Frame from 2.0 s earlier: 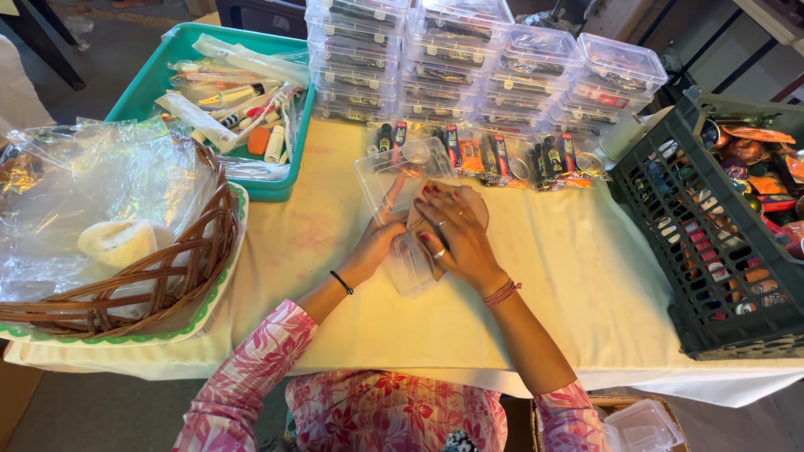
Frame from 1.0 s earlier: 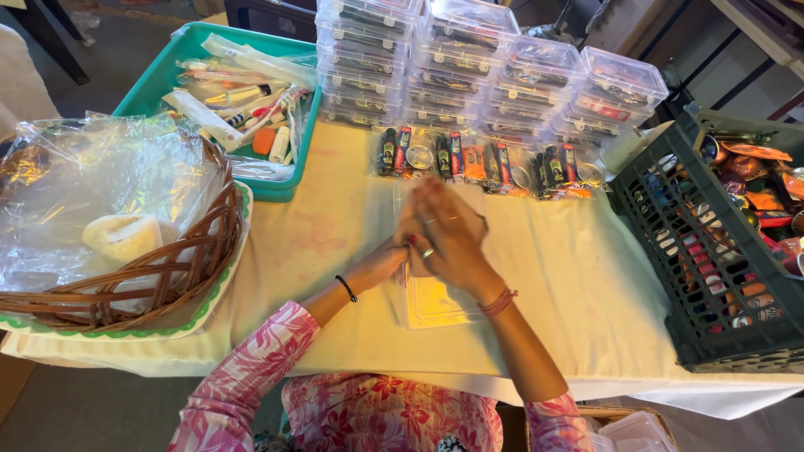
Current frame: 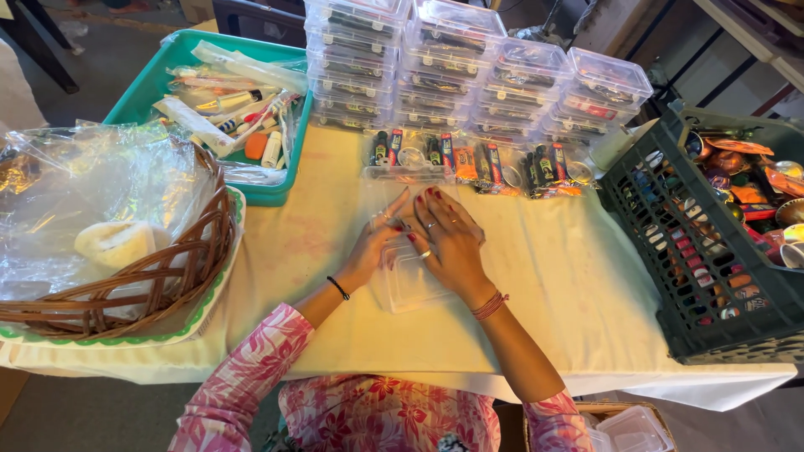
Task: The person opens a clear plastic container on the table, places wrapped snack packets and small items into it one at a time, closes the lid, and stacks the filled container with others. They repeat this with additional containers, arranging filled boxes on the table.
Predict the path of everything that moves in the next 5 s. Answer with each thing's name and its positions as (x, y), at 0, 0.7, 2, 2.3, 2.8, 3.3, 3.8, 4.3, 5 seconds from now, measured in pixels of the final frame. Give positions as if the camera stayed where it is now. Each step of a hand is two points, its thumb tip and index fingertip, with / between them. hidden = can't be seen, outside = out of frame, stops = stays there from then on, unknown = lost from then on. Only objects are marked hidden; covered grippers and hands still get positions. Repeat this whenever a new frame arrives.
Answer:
clear hinged plastic container: (410, 239) (401, 223) (387, 193) (395, 205) (429, 195) (409, 209) (399, 220) (422, 248) (423, 249)
brown wiping cloth: (447, 227) (445, 229) (437, 208) (461, 219) (513, 206) (429, 245) (567, 222) (583, 242) (583, 242)
left hand: (399, 234)/(409, 195) (363, 204)/(394, 180) (336, 185)/(365, 167) (343, 185)/(377, 180) (387, 201)/(394, 185) (382, 209)/(382, 193) (362, 192)/(387, 205) (400, 223)/(397, 215) (400, 225)/(398, 214)
right hand: (412, 238)/(421, 200) (396, 251)/(402, 224) (411, 236)/(435, 193) (457, 223)/(457, 199) (534, 196)/(516, 195) (432, 250)/(434, 241) (561, 214)/(577, 218) (510, 199)/(541, 178) (537, 181)/(584, 157)

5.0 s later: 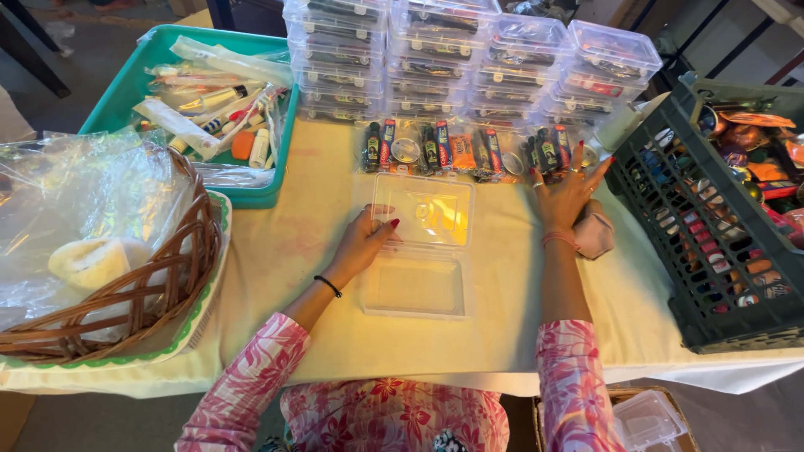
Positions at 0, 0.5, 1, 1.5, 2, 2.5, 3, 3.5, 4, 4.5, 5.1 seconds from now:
clear hinged plastic container: (417, 247) (413, 247) (411, 240) (399, 218) (392, 213) (395, 211) (395, 213) (398, 211) stops
clear packet of tubes and small items: (560, 151) (555, 154) (548, 143) (440, 184) (395, 241) (396, 253) (400, 252) stops
left hand: (392, 223)/(390, 212) (390, 224)/(388, 211) (384, 218)/(384, 209) (357, 198)/(361, 195) (343, 187)/(352, 189) (381, 222)/(356, 181) (387, 243)/(352, 181) (383, 227)/(354, 180) (385, 237)/(360, 180) (384, 236)/(359, 181) (377, 217)/(360, 184)
right hand: (535, 170)/(584, 142) (565, 172)/(574, 159) (571, 165)/(573, 161) (485, 190)/(482, 181) (438, 233)/(432, 224) (422, 247)/(414, 218) (423, 258)/(408, 231) (427, 262)/(416, 221) (425, 263)/(420, 222) (446, 222)/(443, 200) (429, 240)/(426, 208)

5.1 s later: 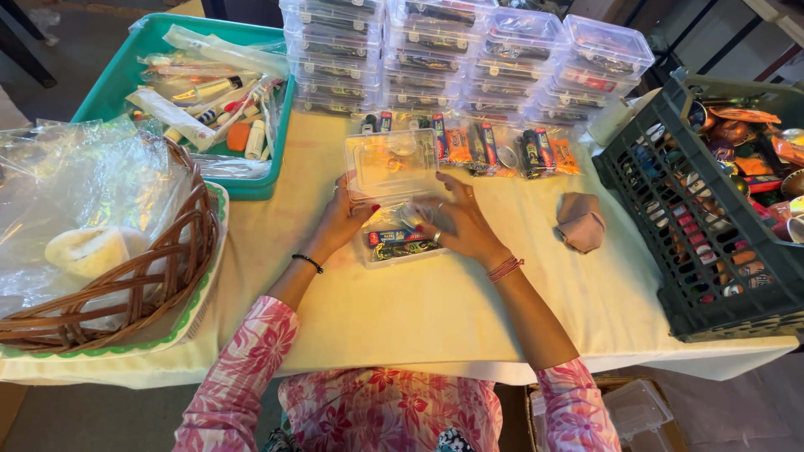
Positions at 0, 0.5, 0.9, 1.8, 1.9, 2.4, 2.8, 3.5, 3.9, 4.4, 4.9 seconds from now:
clear hinged plastic container: (397, 200) (402, 201) (403, 214) (413, 233) (413, 232) (413, 231) (411, 221) (393, 201) (402, 202) (468, 150) (551, 67)
clear packet of tubes and small items: (401, 237) (407, 236) (407, 236) (407, 236) (407, 236) (407, 236) (408, 225) (393, 205) (424, 183) (465, 155) (551, 75)
left hand: (372, 207)/(355, 173) (371, 209)/(357, 174) (343, 178)/(365, 170) (406, 274)/(415, 222) (405, 273)/(416, 222) (409, 270)/(417, 219) (401, 249)/(401, 213) (393, 217)/(377, 188) (389, 222)/(394, 194) (401, 227)/(380, 178) (399, 239)/(392, 190)
right hand: (423, 227)/(421, 196) (449, 189)/(452, 173) (488, 172)/(455, 182) (439, 200)/(441, 215) (438, 200)/(441, 215) (438, 199)/(442, 215) (437, 201)/(435, 209) (414, 227)/(407, 199) (422, 221)/(419, 190) (477, 181)/(484, 156) (550, 115)/(571, 74)

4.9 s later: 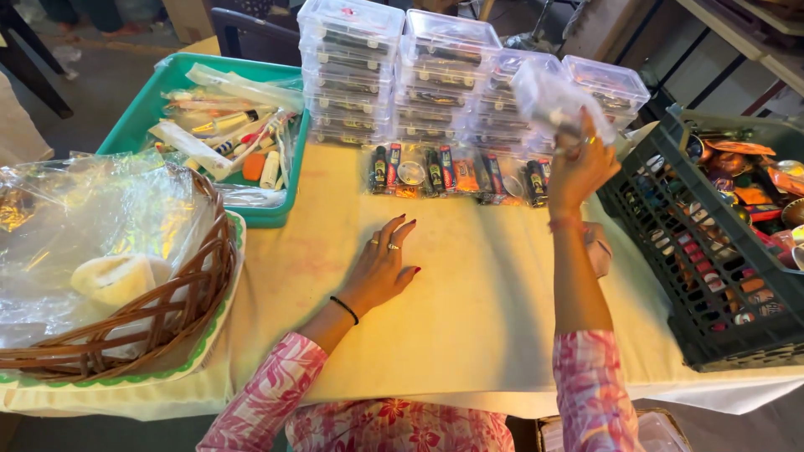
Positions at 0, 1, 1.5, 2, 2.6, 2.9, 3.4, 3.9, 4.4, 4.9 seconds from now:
clear hinged plastic container: (562, 108) (537, 57) (537, 54) (532, 47) (533, 58) stops
brown wiping cloth: (597, 250) (597, 250) (597, 250) (597, 250) (597, 250) (586, 255) (587, 263) (548, 267) (455, 262) (459, 261)
clear packet of tubes and small items: (562, 116) (533, 65) (530, 62) (526, 55) (529, 67) stops
left hand: (415, 270)/(408, 223) (412, 269)/(406, 224) (415, 268)/(408, 224) (414, 266)/(406, 222) (403, 266)/(397, 232) (409, 273)/(403, 240) stops
right hand: (558, 149)/(578, 112) (515, 96)/(546, 58) (524, 88)/(558, 42) (516, 92)/(557, 42) (544, 209)/(565, 187) (545, 229)/(566, 221) (563, 246)/(581, 235) (517, 250)/(511, 230) (447, 266)/(440, 246) (448, 267)/(444, 242)

